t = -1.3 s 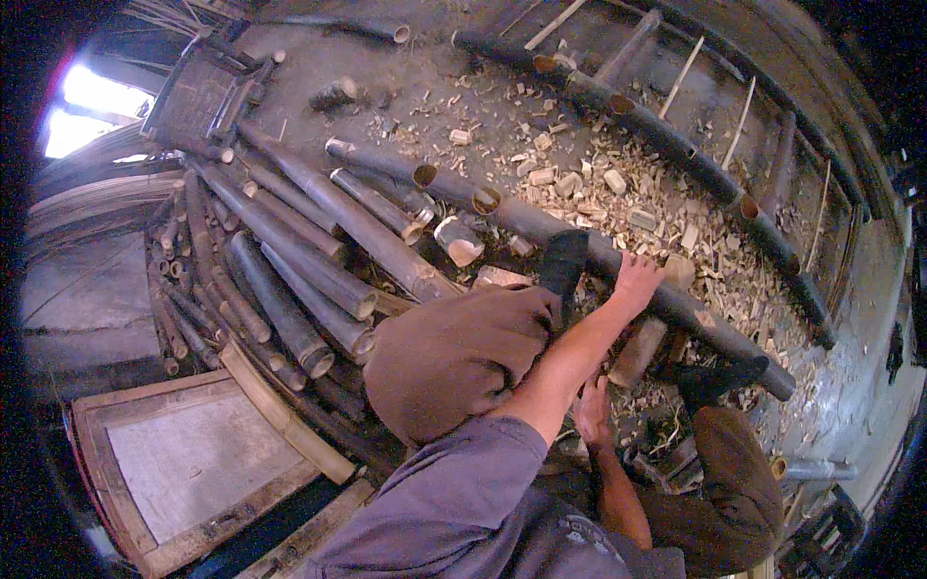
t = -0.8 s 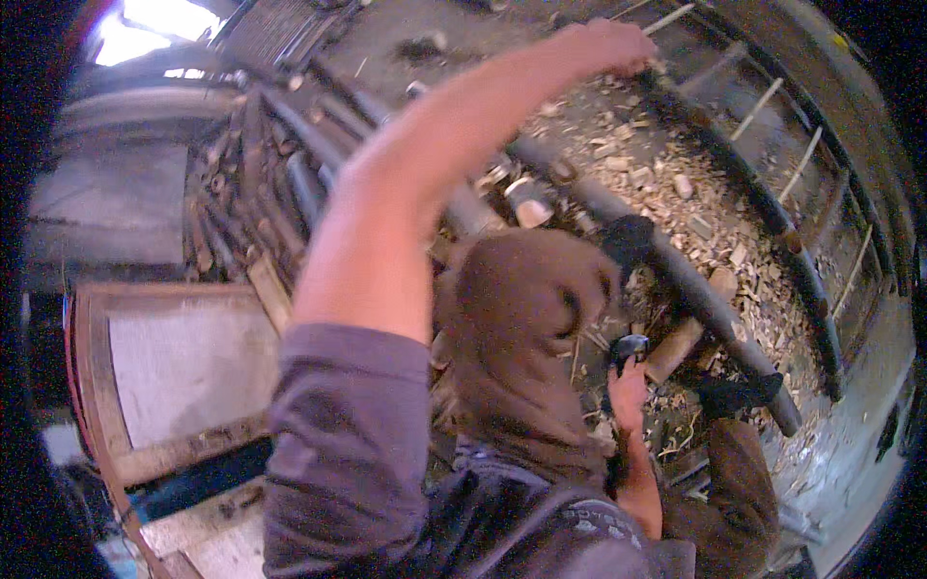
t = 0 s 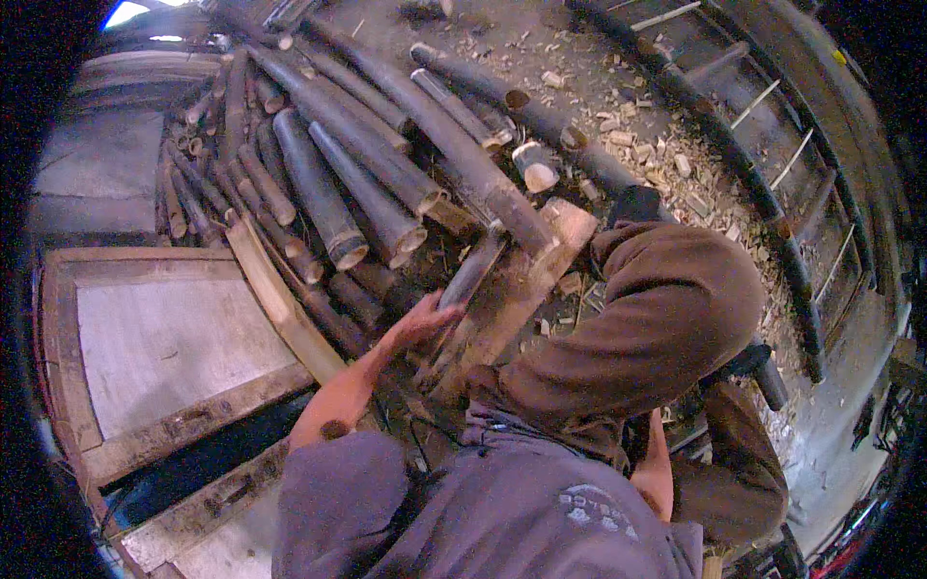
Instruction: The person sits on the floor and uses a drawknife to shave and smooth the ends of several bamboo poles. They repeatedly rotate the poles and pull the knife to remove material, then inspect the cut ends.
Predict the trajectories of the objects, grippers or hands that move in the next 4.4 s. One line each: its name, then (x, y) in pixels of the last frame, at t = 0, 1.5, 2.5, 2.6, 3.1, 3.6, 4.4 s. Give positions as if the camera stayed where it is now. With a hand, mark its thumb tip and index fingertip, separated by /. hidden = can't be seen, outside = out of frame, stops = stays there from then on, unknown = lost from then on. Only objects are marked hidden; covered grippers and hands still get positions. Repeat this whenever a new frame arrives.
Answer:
short dark bamboo piece: (471, 272) (829, 230) (793, 268) (789, 261) (781, 256) (703, 199) (687, 182)
black-handled chisel: (632, 319) (632, 319) (697, 381) (699, 376) (708, 333) (705, 393) (716, 384)
left hand: (462, 311)/(459, 304) (844, 229)/(842, 208) (778, 301)/(788, 270) (774, 294)/(779, 264) (765, 289)/(770, 263) (704, 219)/(723, 188) (673, 265)/(702, 248)
right hand: (629, 371)/(645, 362) (595, 348)/(630, 324) (703, 375)/(715, 371) (708, 369)/(717, 368) (722, 319)/(713, 327) (720, 388)/(715, 385) (718, 387)/(707, 382)

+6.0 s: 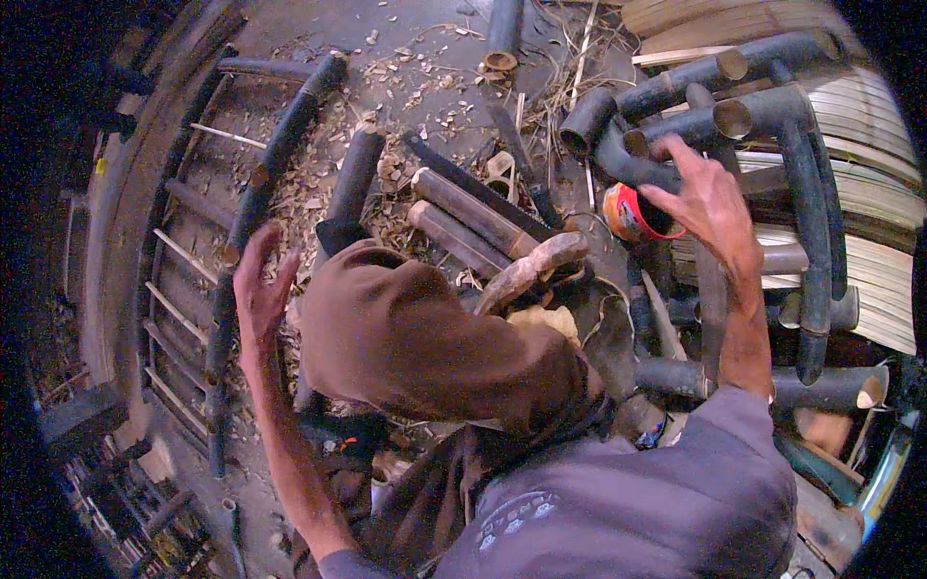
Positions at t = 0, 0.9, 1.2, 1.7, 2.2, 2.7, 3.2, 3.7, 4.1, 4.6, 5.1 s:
black-handled chisel: hidden (249, 317) (240, 310) (260, 243) (350, 265) (335, 269) (318, 277) (326, 277) (330, 278) (229, 303) (300, 393)
curved wooden mallet: (530, 268) (548, 252) (603, 149) (467, 59) (336, 236) (314, 236) (413, 48) (353, 16) (349, 6) (273, 231) (184, 443)
left hand: (300, 260)/(279, 228) (270, 319)/(263, 320) (265, 313)/(258, 318) (282, 253)/(262, 245) (372, 265)/(340, 265) (355, 270)/(324, 261) (336, 274)/(315, 274) (343, 274)/(316, 270) (348, 277)/(322, 276) (235, 290)/(237, 287) (300, 380)/(293, 383)
right hand: (652, 190)/(659, 154) (517, 271)/(530, 253) (635, 169)/(589, 150) (554, 119)/(518, 148) (387, 307)/(399, 235) (357, 311)/(372, 236) (365, 142)/(391, 68) (348, 106)/(375, 112) (368, 140)/(396, 98) (333, 278)/(333, 215) (248, 407)/(188, 371)

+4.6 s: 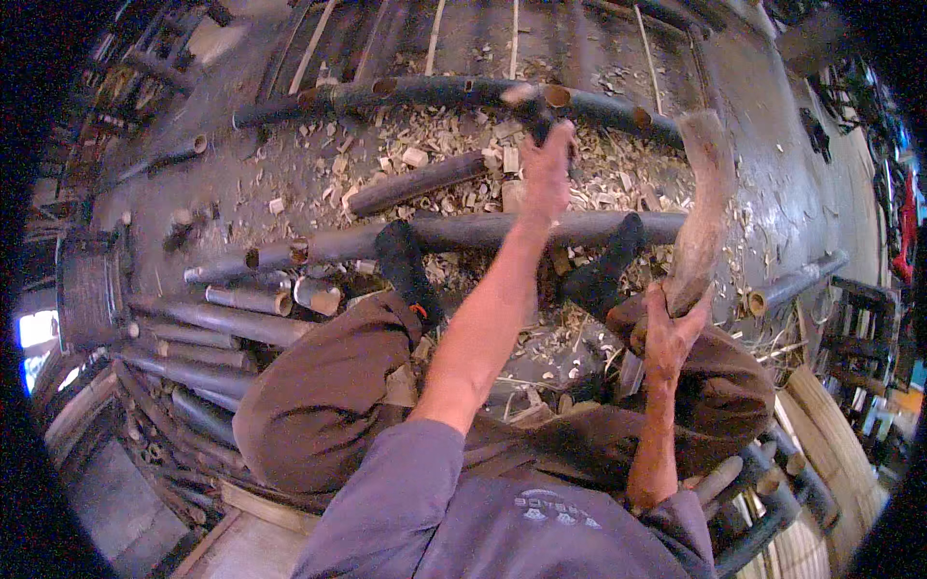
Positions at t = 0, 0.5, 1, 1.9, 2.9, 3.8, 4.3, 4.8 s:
black-handled chisel: (542, 124) (445, 233) (445, 232) (470, 223) (466, 228) (462, 237) (584, 244) (612, 248)
curved wooden mallet: (701, 229) (516, 142) (506, 161) (93, 171) (91, 150) (603, 129) (702, 177) (744, 302)
left hand: (570, 138)/(560, 131) (468, 231)/(452, 219) (468, 227)/(454, 220) (491, 225)/(477, 210) (497, 226)/(478, 215) (496, 231)/(480, 212) (611, 262)/(599, 234) (611, 268)/(613, 237)
right hand: (655, 283)/(700, 267) (549, 247)/(608, 158) (539, 259)/(588, 176) (217, 216)/(148, 96) (195, 198)/(136, 96) (259, 201)/(204, 92) (686, 275)/(735, 231) (709, 340)/(741, 330)

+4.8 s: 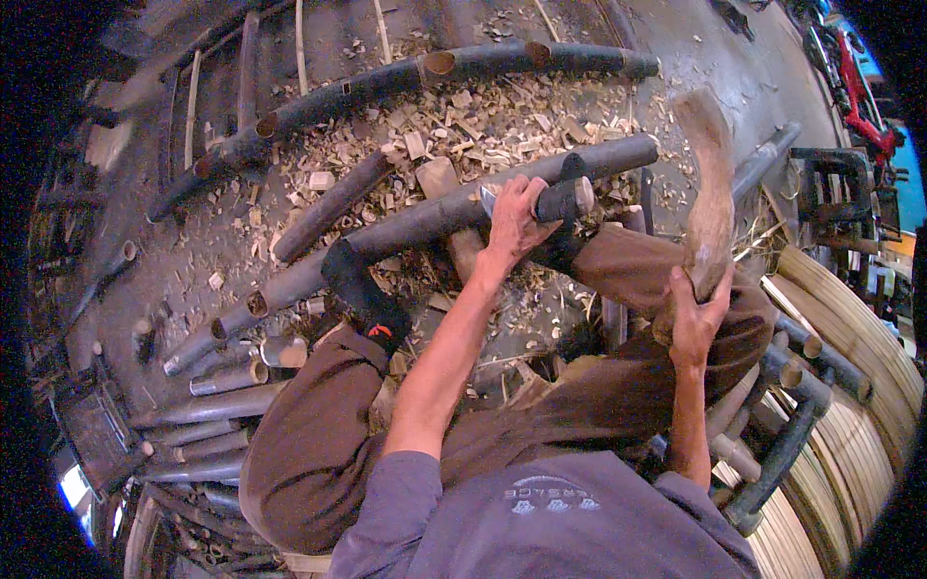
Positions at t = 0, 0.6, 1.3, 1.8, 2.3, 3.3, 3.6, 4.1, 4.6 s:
black-handled chisel: (547, 201) (538, 187) (527, 187) (547, 181) (520, 200) (380, 230) (382, 228) (378, 223) (402, 217)
curved wooden mallet: (708, 217) (713, 203) (824, 239) (755, 247) (573, 203) (486, 149) (472, 150) (303, 199) (189, 196)
left hand: (554, 222)/(545, 190) (548, 209)/(535, 180) (539, 203)/(526, 170) (535, 206)/(526, 173) (527, 211)/(521, 183) (399, 222)/(384, 219) (404, 218)/(389, 215) (412, 209)/(388, 198) (404, 214)/(388, 202)
right hand: (681, 268)/(713, 247) (687, 261)/(720, 241) (703, 216)/(722, 210) (661, 218)/(678, 208) (565, 256)/(598, 231) (511, 243)/(558, 173) (507, 244)/(549, 169) (389, 226)/(357, 155) (319, 249)/(278, 168)

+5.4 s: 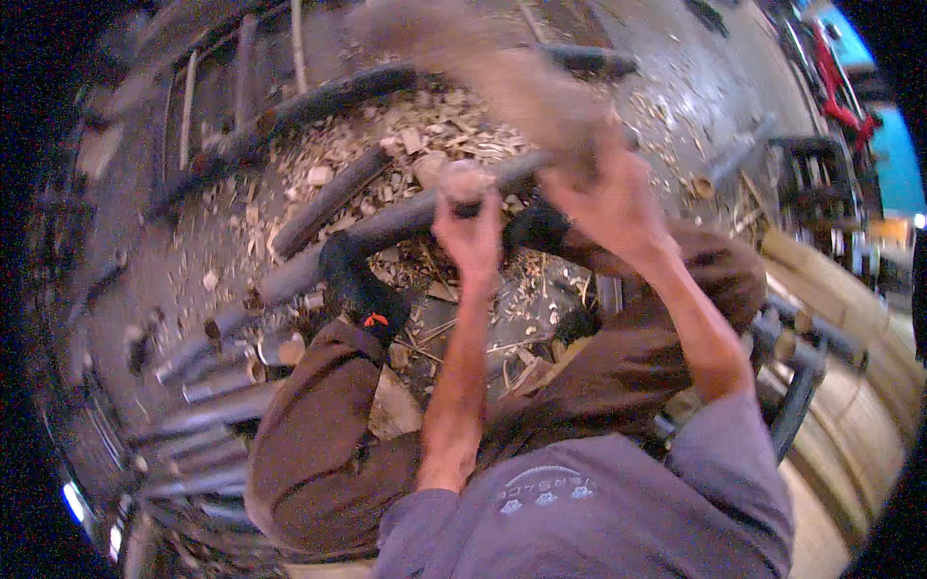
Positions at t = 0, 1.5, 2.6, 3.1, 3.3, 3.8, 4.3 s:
black-handled chisel: (465, 190) (530, 166) (393, 226) (569, 172) (549, 202) (534, 187) (533, 175)
curved wooden mallet: (500, 84) (674, 160) (237, 129) (669, 114) (689, 180) (726, 172) (733, 178)
left hand: (501, 188)/(479, 173) (547, 180)/(528, 157) (432, 212)/(407, 205) (578, 191)/(556, 167) (556, 218)/(544, 191) (545, 209)/(531, 177) (544, 191)/(532, 168)
right hand: (557, 178)/(583, 114) (606, 194)/(634, 176) (379, 195)/(357, 95) (639, 197)/(690, 160) (662, 233)/(708, 213) (685, 225)/(712, 215) (650, 213)/(668, 206)

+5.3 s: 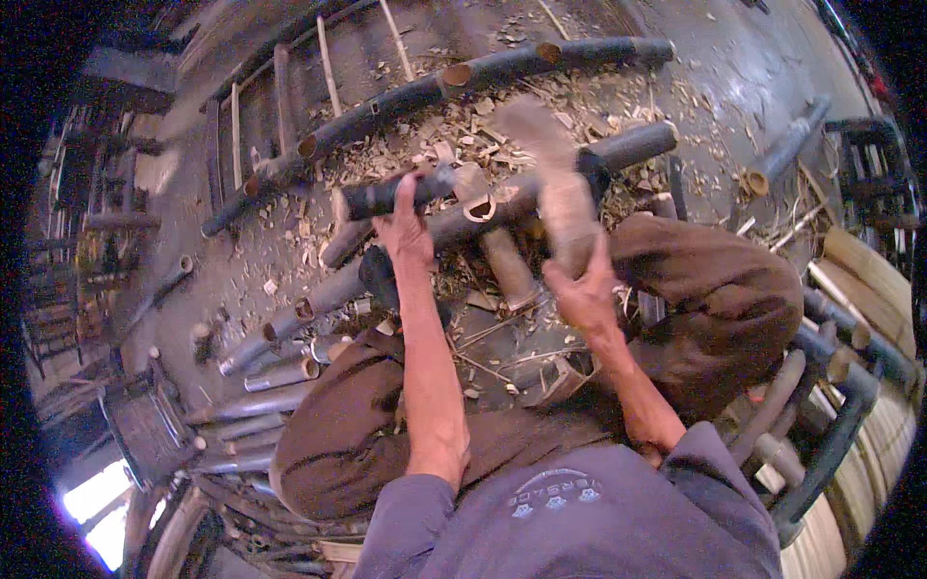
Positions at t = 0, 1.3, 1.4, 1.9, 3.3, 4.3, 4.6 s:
black-handled chisel: (394, 194) (417, 237) (429, 230) (428, 236) (540, 180) (427, 229) (423, 235)
curved wooden mallet: (559, 188) (276, 395) (378, 271) (325, 317) (611, 168) (309, 363) (339, 311)
left hand: (421, 186)/(410, 178) (451, 223)/(441, 219) (455, 223)/(442, 219) (452, 224)/(438, 221) (552, 192)/(535, 165) (447, 220)/(438, 217) (441, 232)/(432, 227)
right hand: (549, 271)/(582, 229) (383, 381)/(384, 318) (396, 352)/(406, 293) (367, 366)/(364, 309) (607, 207)/(625, 205) (394, 373)/(386, 311) (386, 360)/(397, 290)

